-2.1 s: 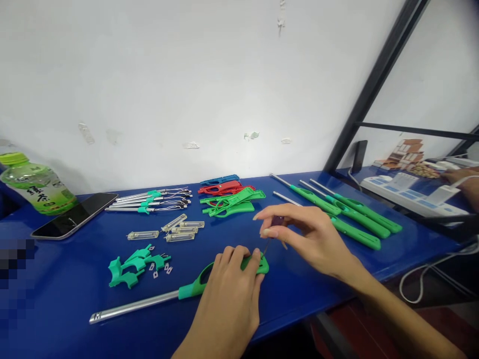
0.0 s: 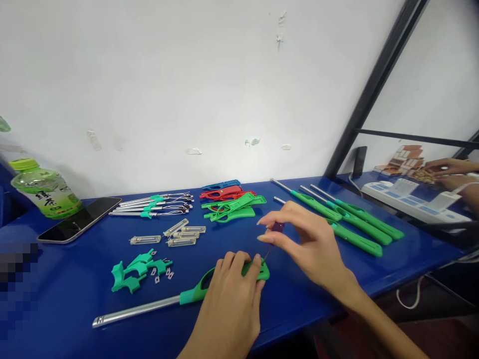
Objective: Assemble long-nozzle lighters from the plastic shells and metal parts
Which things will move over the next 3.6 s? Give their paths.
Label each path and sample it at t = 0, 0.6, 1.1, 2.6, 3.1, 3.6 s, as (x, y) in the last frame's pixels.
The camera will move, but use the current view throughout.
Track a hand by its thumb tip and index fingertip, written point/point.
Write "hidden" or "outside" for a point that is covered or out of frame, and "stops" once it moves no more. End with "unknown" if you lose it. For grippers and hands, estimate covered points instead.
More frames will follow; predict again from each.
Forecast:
assembled green long-nozzle lighter: (198, 290) (198, 291) (198, 291) (179, 309) (197, 300) (201, 299)
right hand: (262, 232)/(256, 222) (261, 234)/(252, 226) (259, 235)/(252, 224) (272, 296)/(268, 276) (287, 265)/(278, 269) (276, 299)/(264, 273)

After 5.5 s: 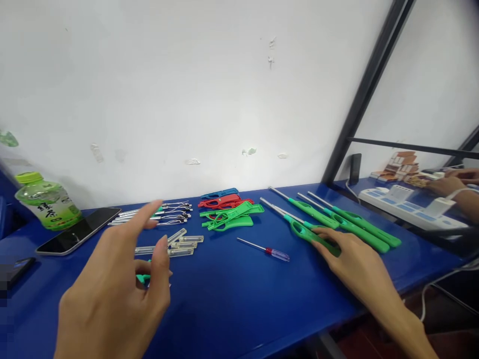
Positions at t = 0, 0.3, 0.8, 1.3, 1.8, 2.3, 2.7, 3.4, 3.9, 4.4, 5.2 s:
green plastic shell half, hollow side: (234, 211) (234, 211) (234, 211) (234, 211) (234, 211) (236, 212) (234, 208) (216, 280) (218, 286) (218, 326) (221, 323)
green plastic shell half: (230, 223) (230, 223) (230, 223) (228, 223) (229, 233) (231, 236) stops
metal nozzle tube with teal collar and wires: hidden hidden hidden hidden hidden hidden hidden (147, 220) (133, 219) (140, 257) (160, 355)
left hand: (160, 238)/(154, 202) (141, 237)/(110, 201) (144, 236)/(122, 197) (154, 236)/(149, 205) (162, 239)/(160, 211) (113, 266)/(120, 257) (111, 261)/(105, 258) (156, 230)/(154, 220) (143, 223)/(147, 220) unknown
right hand: (313, 239)/(314, 233) (297, 233)/(295, 220) (240, 222)/(233, 211) (242, 220)/(237, 210) (243, 234)/(241, 227) (252, 218)/(248, 209) (249, 214)/(244, 205) (237, 284)/(226, 277) (244, 293)/(236, 291) (262, 326)/(246, 272) (262, 326)/(245, 292)

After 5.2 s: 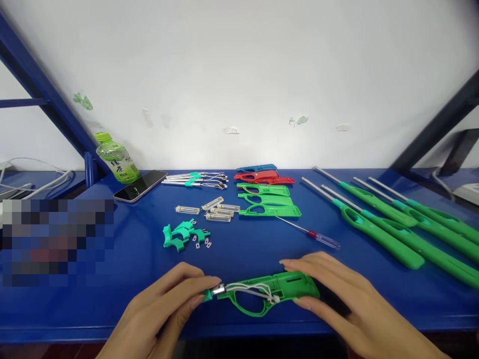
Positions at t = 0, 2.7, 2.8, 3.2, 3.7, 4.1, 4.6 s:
right hand: (301, 301)/(285, 266) (286, 292)/(275, 293) (285, 293)/(276, 295) (279, 299)/(272, 286) (283, 294)/(276, 295) stops

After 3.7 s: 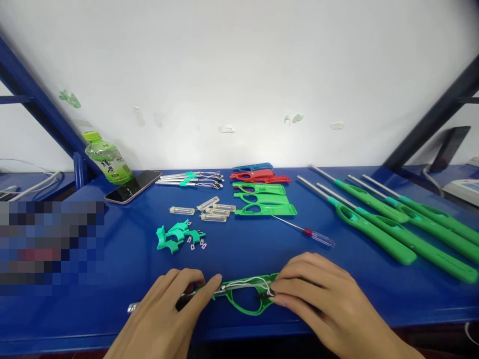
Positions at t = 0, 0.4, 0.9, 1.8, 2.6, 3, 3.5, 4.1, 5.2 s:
metal nozzle tube with teal collar and wires: (202, 293) (203, 292) (204, 292) (203, 291) (201, 296) (204, 288) (206, 283) stops
teal plastic trigger: (195, 235) (195, 235) (196, 233) (248, 300) (255, 298) (254, 294) (252, 291) (252, 292) (257, 290)
left hand: (180, 304)/(219, 276) (176, 241)/(186, 229) (184, 228)/(190, 231) (219, 294)/(238, 297) (225, 308)/(245, 294) (209, 300)/(243, 286) (209, 296)/(243, 280) (213, 296)/(243, 283) (237, 285)/(248, 288)

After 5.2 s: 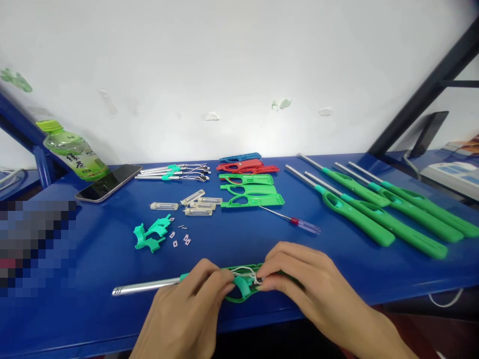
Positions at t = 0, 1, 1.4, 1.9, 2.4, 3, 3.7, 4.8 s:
teal plastic trigger: (242, 284) (241, 283) (240, 278) stops
left hand: (221, 281)/(233, 283) (207, 284)/(233, 275) (198, 285)/(232, 268) (205, 273)/(233, 263) (207, 276)/(234, 264) (206, 277)/(235, 264) (229, 286)/(238, 270) (229, 287)/(238, 267)
right hand: (260, 279)/(259, 286) (263, 282)/(259, 285) (264, 286)/(257, 286) (264, 282)/(254, 281) (264, 280)/(254, 275) stops

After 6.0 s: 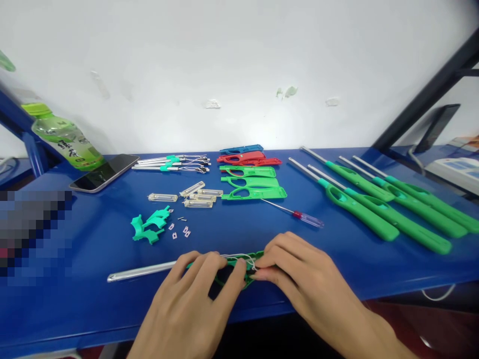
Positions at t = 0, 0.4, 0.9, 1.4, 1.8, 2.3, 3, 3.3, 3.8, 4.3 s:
left hand: (213, 285)/(243, 262) (228, 284)/(244, 268) (225, 290)/(243, 269) (187, 292)/(237, 278) (189, 276)/(202, 260) (173, 275)/(200, 270) (172, 277)/(212, 257) (170, 279)/(213, 259) (179, 283)/(213, 265) (176, 280)/(212, 260)
right hand: (256, 264)/(257, 273) (256, 268)/(259, 277) (260, 279)/(256, 282) (267, 284)/(257, 268) (261, 282)/(248, 260) stops

